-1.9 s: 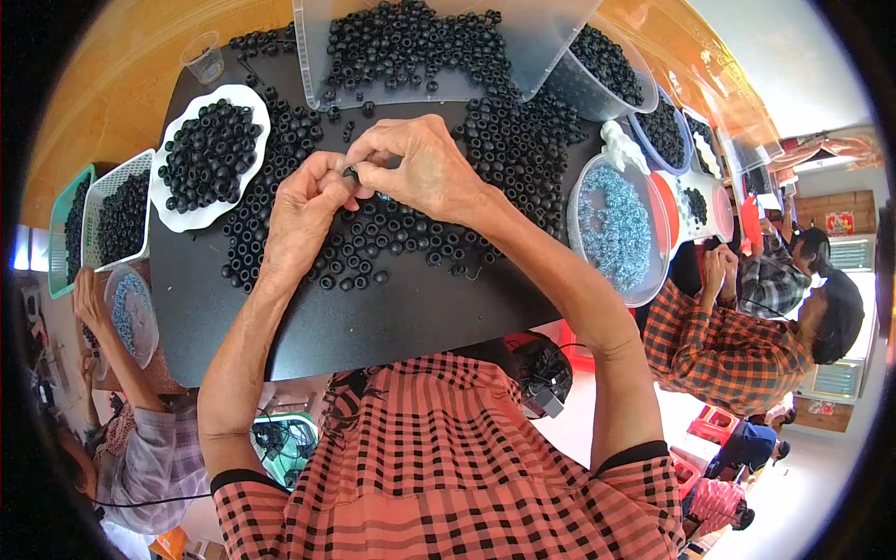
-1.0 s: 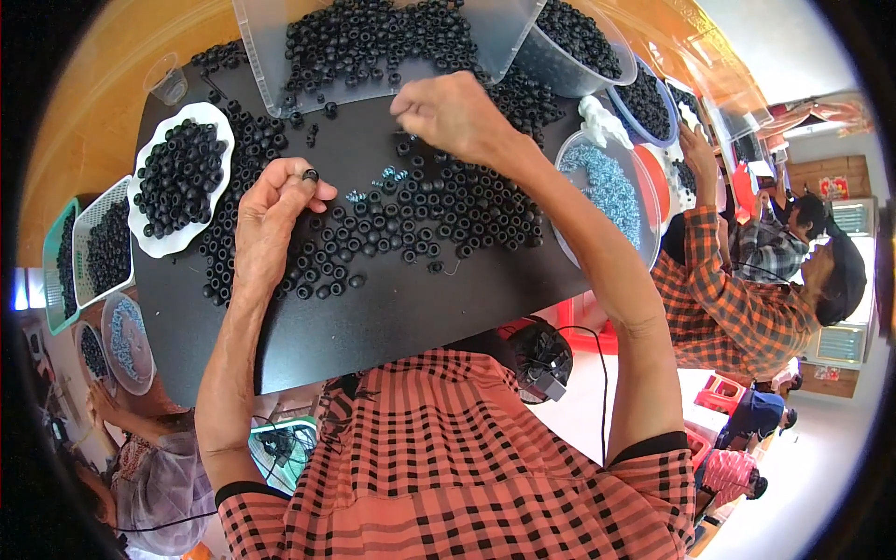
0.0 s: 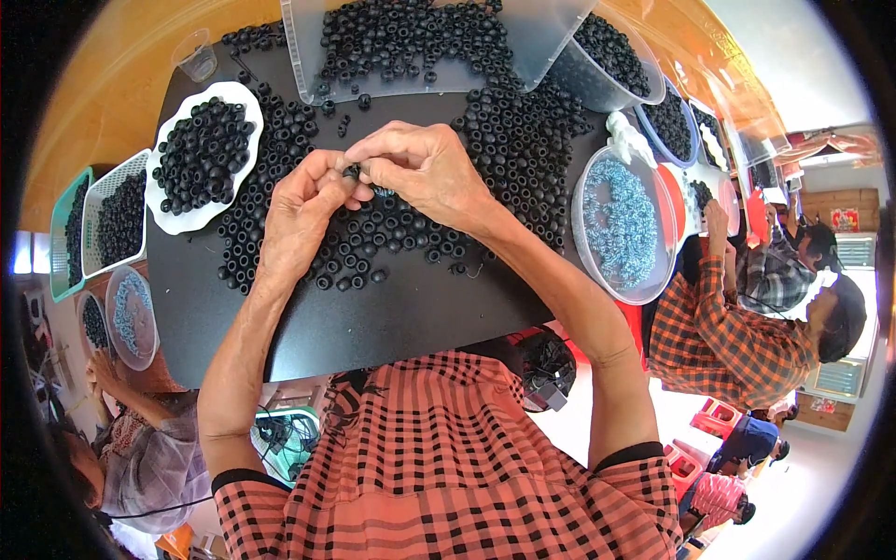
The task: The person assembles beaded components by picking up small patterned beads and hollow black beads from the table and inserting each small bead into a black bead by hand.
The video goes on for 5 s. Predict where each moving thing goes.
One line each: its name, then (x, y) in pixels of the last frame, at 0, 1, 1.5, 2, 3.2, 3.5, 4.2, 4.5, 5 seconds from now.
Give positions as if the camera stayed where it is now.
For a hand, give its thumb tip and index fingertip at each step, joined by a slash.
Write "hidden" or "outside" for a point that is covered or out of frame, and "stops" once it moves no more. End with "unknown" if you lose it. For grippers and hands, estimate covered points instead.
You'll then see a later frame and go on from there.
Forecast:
hollow black bead: (351, 171) (351, 172) (356, 176) (355, 175) (376, 162) (373, 161) hidden hidden hidden
hollow black bead: hidden hidden hidden hidden hidden hidden hidden (374, 106) (338, 154)
left hand: (348, 177)/(358, 168) (349, 179)/(360, 173) (354, 180)/(365, 175) (351, 183)/(359, 178) (326, 154)/(345, 161) (312, 152)/(334, 153) (314, 152)/(334, 155) (322, 152)/(339, 152) (334, 151)/(345, 145)
right hand: (370, 169)/(352, 160) (363, 171)/(350, 164) (372, 175)/(361, 168) (369, 182)/(360, 166) (374, 177)/(374, 154) (373, 179)/(378, 156) (401, 96)/(389, 77) (378, 112)/(371, 101) (344, 171)/(333, 151)

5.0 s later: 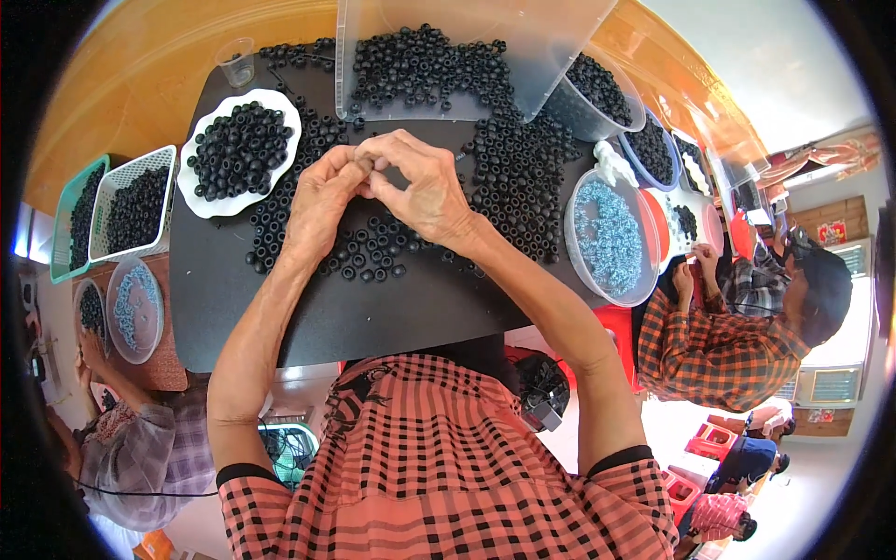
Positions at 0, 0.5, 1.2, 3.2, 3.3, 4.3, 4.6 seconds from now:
hollow black bead: (368, 162) (384, 173) (382, 179) (381, 182) (380, 181) (335, 150) (331, 145)
left hand: (364, 160)/(373, 157) (386, 185)/(385, 166) (377, 181)/(386, 177) (375, 190)/(386, 185) (376, 188)/(386, 183) (328, 155)/(339, 145) (325, 151)/(337, 140)
right hand: (374, 177)/(367, 157) (402, 173)/(394, 158) (427, 148)/(423, 144) (392, 176)/(386, 171) (393, 175)/(387, 170) (433, 178)/(429, 173) (442, 183)/(436, 176)

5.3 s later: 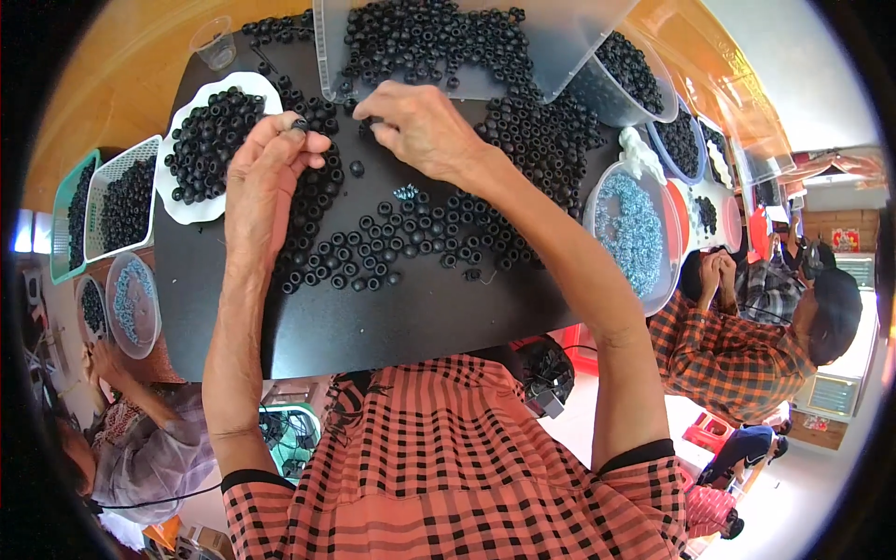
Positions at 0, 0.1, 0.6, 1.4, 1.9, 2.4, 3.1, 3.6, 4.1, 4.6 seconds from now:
hollow black bead: (300, 126) (305, 129) (339, 149) (363, 164) (362, 161) (371, 170) (391, 161) hidden hidden hidden
left hand: (290, 133)/(302, 119) (297, 135)/(309, 124) (332, 151)/(344, 144) (358, 172)/(371, 162) (354, 167)/(369, 159) (355, 174)/(370, 165) (339, 148)/(359, 149) (327, 147)/(350, 149) (307, 137)/(333, 139) (296, 133)/(321, 133)
right hand: (381, 125)/(368, 115) (371, 125)/(358, 116) (386, 142)/(381, 128) (382, 159)/(369, 156) (375, 169)/(366, 148) (377, 180)/(366, 150) (392, 175)/(392, 148) (630, 54)/(637, 43) (482, 104)/(480, 93) (449, 72)/(425, 60)

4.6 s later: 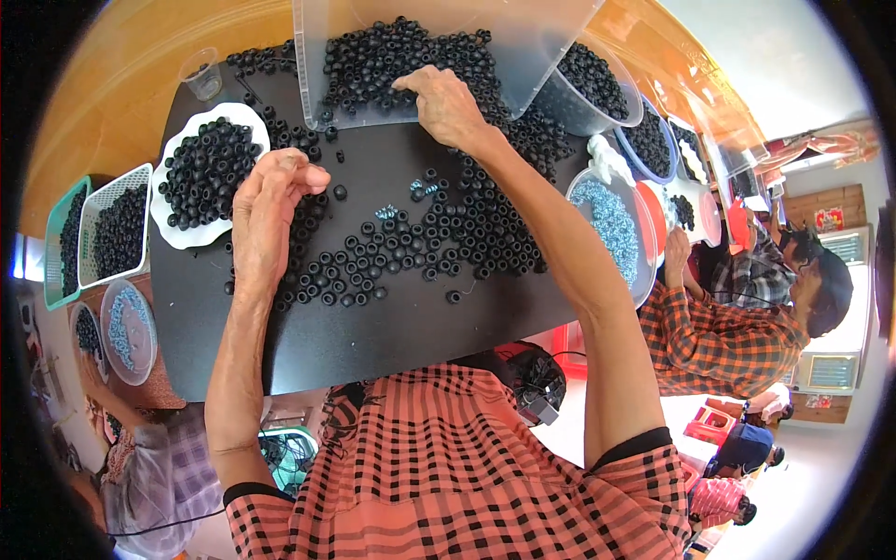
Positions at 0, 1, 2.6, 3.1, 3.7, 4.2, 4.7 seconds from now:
hollow black bead: hidden (383, 159) (380, 158) (341, 180) (337, 186) (319, 173) (321, 174)
left hand: (285, 159)/(307, 159) (299, 167)/(318, 168) (316, 171)/(331, 172) (324, 181)/(344, 173) (334, 188)/(346, 179) (311, 180)/(325, 169) (312, 178)/(326, 169)
right hand: (423, 96)/(400, 85) (411, 109)/(392, 109) (386, 168)/(377, 152) (354, 193)/(349, 169) (385, 174)/(382, 162) (434, 123)/(428, 115) (422, 165)/(421, 161)

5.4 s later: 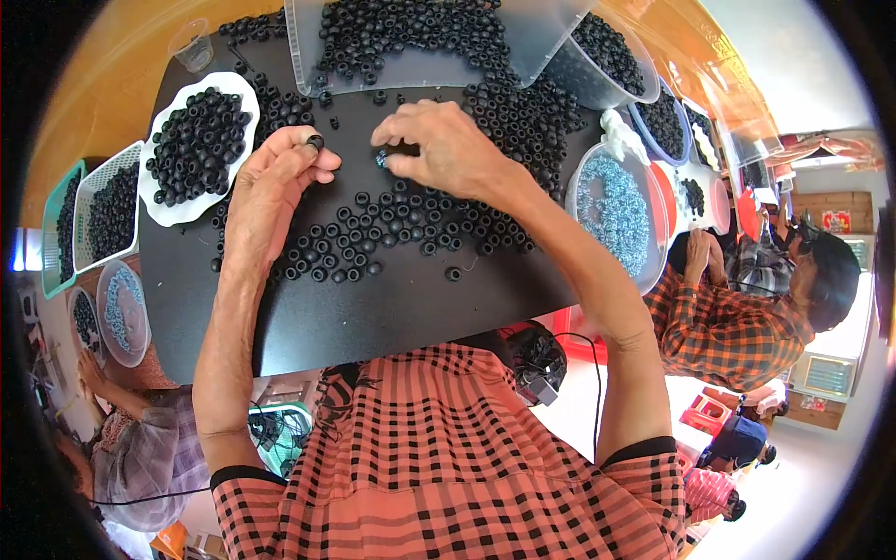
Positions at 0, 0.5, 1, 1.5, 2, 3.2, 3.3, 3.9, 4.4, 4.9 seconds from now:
hollow black bead: (315, 141) (313, 144) (327, 148) (344, 163) stops
small blue patterned bead: (382, 158) (380, 132) (368, 120) (344, 154) (341, 159) hidden hidden hidden hidden hidden
left hand: (305, 148)/(318, 137) (304, 148)/(318, 137) (316, 152)/(330, 145) (334, 166)/(355, 159) (330, 169)/(344, 162) (339, 173)/(354, 166) (338, 172)/(352, 164) (341, 170)/(349, 166) (343, 171)/(353, 164) (336, 164)/(350, 159)
right hand: (395, 152)/(386, 142) (392, 137)/(383, 126) (380, 131)/(370, 121) (353, 154)/(345, 146) (363, 157)/(360, 148) (360, 162)/(350, 156) (362, 161)/(352, 150) (357, 165)/(350, 156) (358, 168)/(348, 157) (355, 177)/(348, 147)

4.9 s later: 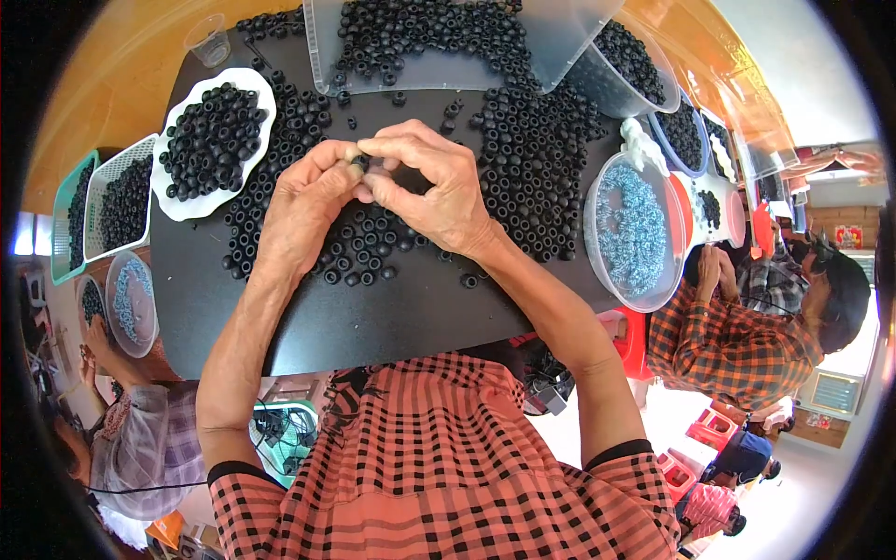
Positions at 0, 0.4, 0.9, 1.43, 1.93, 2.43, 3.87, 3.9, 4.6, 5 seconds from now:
hollow black bead: (360, 162) (372, 172) (370, 167) (452, 125) hidden hidden hidden hidden hidden hidden
left hand: (354, 165)/(369, 161) (356, 174)/(372, 166) (347, 168)/(366, 160) (337, 158)/(360, 159) outside outside/(782, 525) outside outside outside outside/(539, 478)
right hand: (373, 180)/(367, 149) (376, 182)/(368, 151) (372, 179)/(366, 150) (444, 140)/(453, 116) (490, 177)/(491, 149) (434, 299)/(429, 291) (430, 297)/(433, 287) stops

